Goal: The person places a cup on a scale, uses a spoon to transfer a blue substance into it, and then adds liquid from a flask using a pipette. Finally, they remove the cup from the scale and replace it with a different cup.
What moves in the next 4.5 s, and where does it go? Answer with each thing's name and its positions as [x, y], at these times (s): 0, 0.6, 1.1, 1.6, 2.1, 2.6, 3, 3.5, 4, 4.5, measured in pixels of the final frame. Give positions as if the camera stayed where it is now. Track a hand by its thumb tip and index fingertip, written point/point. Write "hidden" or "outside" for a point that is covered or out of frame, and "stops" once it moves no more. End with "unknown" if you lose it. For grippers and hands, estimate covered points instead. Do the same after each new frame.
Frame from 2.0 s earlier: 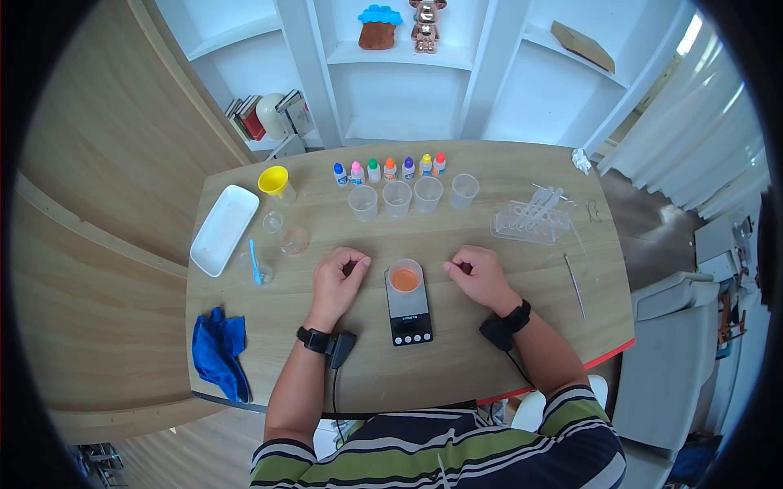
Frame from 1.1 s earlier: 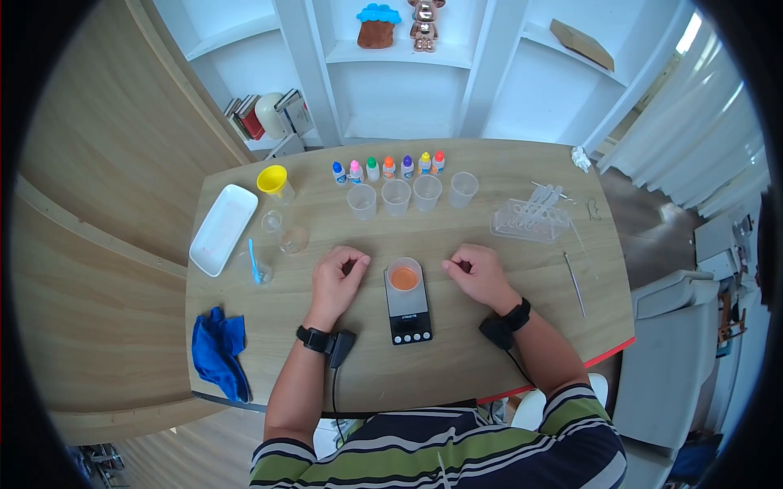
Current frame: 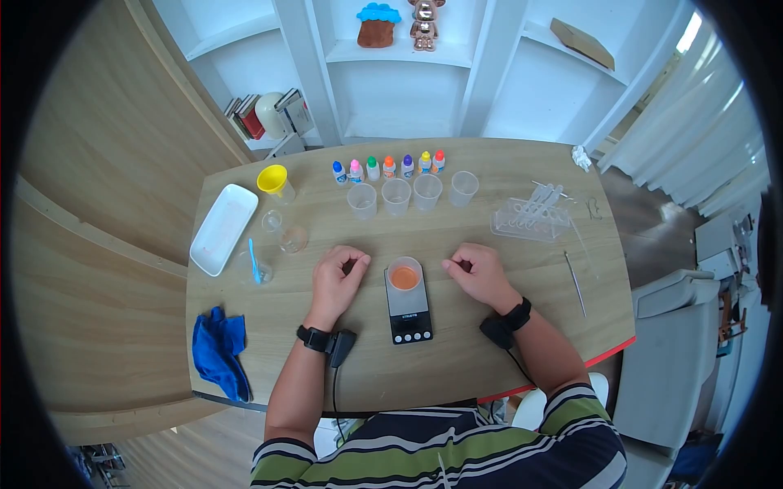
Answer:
clear plastic cup with orange liquid: [404, 275] [404, 275] [404, 275] [404, 275] [403, 273] [369, 251] [325, 209] [325, 205] [325, 210] [328, 212]
left hand: [366, 260]/[362, 260] [366, 259]/[363, 260] [366, 259]/[363, 260] [366, 259]/[363, 259] [402, 296]/[396, 254] [384, 271]/[371, 241] [344, 221]/[322, 203] [340, 217]/[318, 200] [341, 220]/[309, 199] [358, 233]/[314, 202]

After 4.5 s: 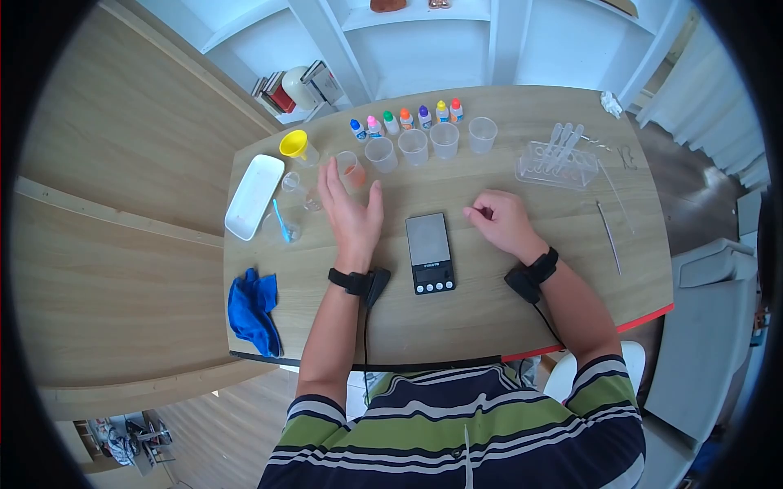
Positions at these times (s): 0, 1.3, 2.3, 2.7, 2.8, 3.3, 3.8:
clear plastic cup: [382, 154] [375, 159] [420, 227] stops
left hand: [375, 185]/[329, 158] [385, 174]/[363, 148] [426, 249]/[415, 206] [395, 221]/[395, 217] [395, 214]/[395, 213] stops

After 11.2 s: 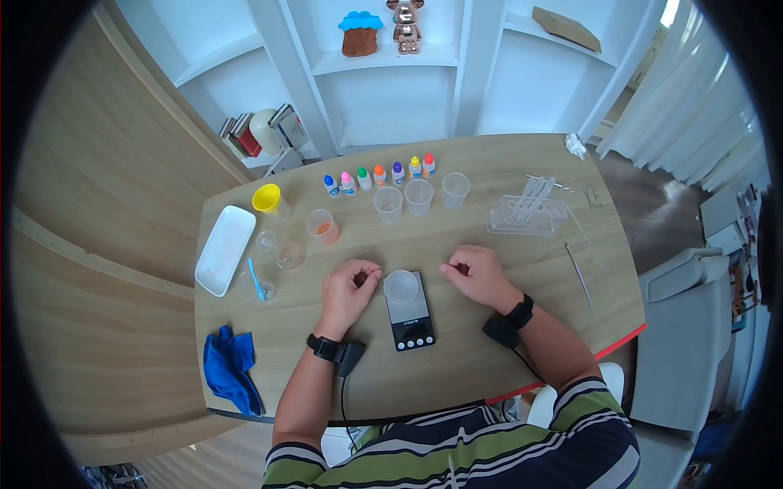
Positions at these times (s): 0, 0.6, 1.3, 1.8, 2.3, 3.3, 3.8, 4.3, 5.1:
right hand: [443, 269]/[454, 271] [439, 286]/[454, 286] [432, 339]/[448, 330] [431, 337]/[449, 329] [431, 336]/[450, 328] [438, 285]/[448, 285] [435, 287]/[446, 287] stops

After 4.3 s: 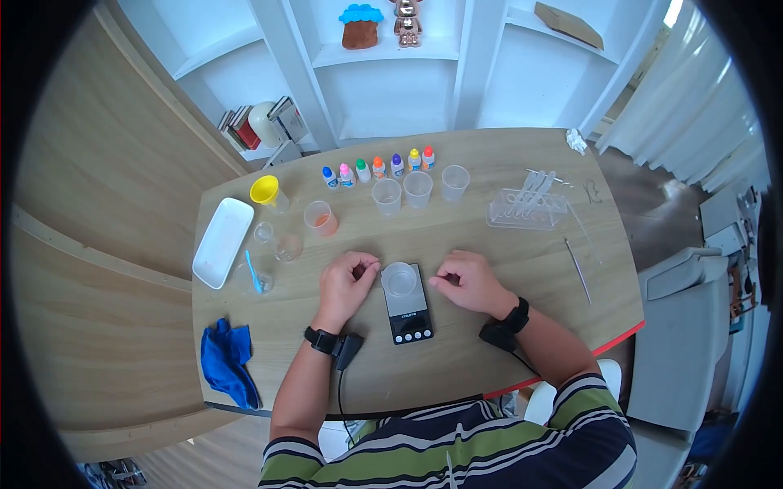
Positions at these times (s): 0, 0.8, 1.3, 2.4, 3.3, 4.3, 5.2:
clear plastic cup: [399, 280] [399, 280] [399, 280] [397, 279] [354, 207] [352, 204] hidden
right hand: [433, 281]/[445, 281] [432, 283]/[445, 282] [432, 332]/[448, 325] [438, 269]/[451, 273] [435, 275]/[449, 276] stops

